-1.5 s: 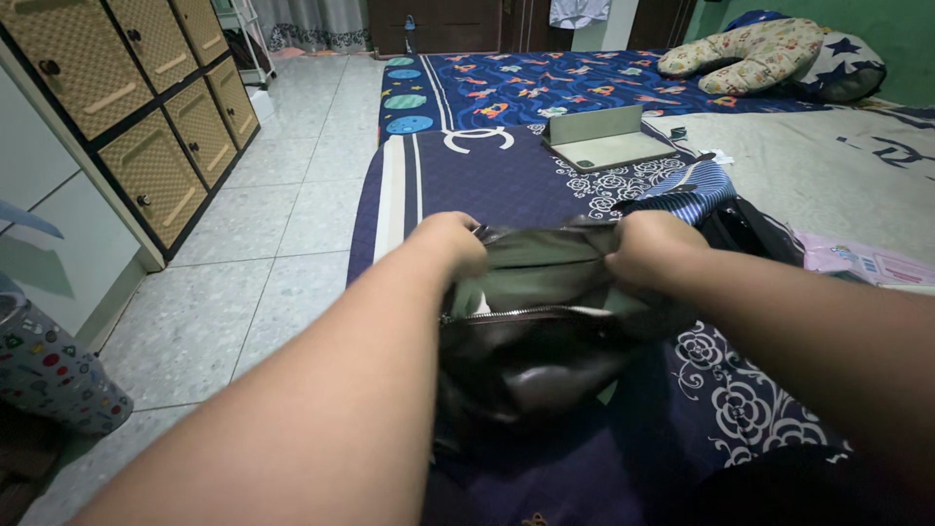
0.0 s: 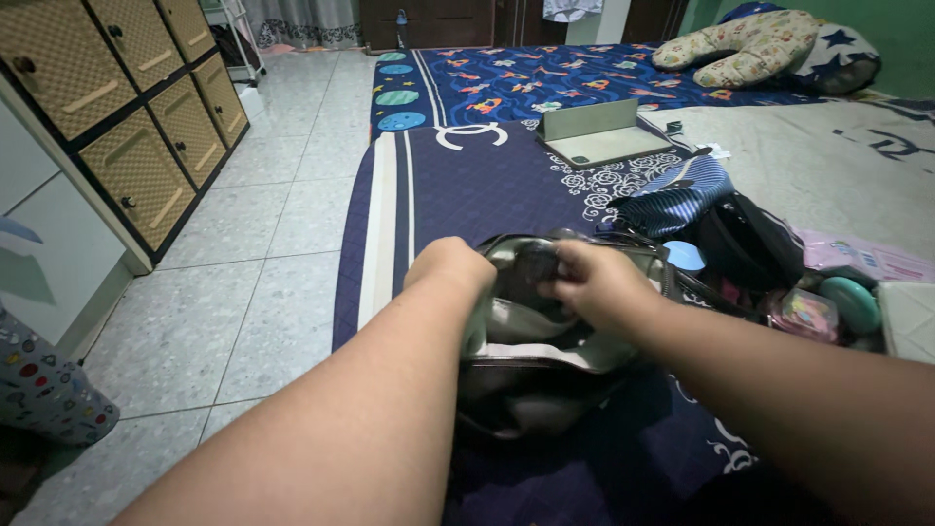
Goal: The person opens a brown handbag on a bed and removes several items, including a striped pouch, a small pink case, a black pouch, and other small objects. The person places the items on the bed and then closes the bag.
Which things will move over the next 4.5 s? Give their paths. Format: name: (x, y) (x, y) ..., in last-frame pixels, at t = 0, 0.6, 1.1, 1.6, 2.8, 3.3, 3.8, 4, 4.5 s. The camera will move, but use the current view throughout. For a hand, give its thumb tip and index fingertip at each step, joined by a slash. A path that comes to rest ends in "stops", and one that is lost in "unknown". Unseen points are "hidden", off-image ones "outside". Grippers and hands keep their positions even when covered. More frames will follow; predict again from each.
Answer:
brown leather handbag: (548, 336) (558, 333) (559, 336) (547, 343) (551, 327) (512, 317) (546, 311) (551, 311) (559, 305)
small red tube and dark round item bunch: (541, 263) (827, 211) (795, 256) (814, 276) stops
left hand: (480, 274)/(465, 272) (479, 273)/(458, 274) (487, 274)/(463, 260) (491, 278)/(473, 260) (570, 242)/(567, 203) (609, 284)/(589, 259) (595, 226)/(593, 218) (601, 229)/(597, 221) (556, 220)/(559, 224)
right hand: (538, 288)/(538, 265) (843, 187)/(835, 192) (796, 238)/(820, 254) (520, 327)/(496, 314) (832, 237)/(828, 224) (610, 285)/(603, 277) (617, 229)/(607, 211) (603, 252)/(600, 234) (630, 221)/(639, 214)

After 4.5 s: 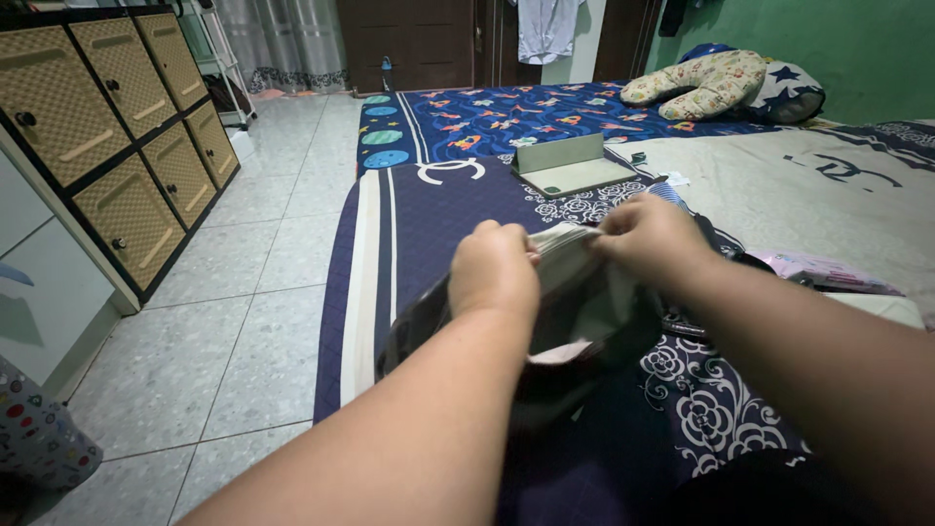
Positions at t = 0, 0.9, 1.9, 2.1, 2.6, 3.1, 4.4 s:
brown leather handbag: (533, 329) (545, 331) (521, 347) (517, 346) (524, 339) (512, 315) (514, 334)
left hand: (525, 249)/(528, 252) (451, 280)/(434, 282) (457, 253)/(491, 187) (473, 254)/(502, 192) (445, 245)/(479, 200) (382, 210)/(394, 210) (509, 325)/(481, 290)
right hand: (595, 248)/(604, 241) (638, 252)/(632, 269) (483, 273)/(466, 240) (483, 250)/(477, 238) (542, 228)/(551, 237) (680, 185)/(685, 194) (528, 321)/(535, 281)

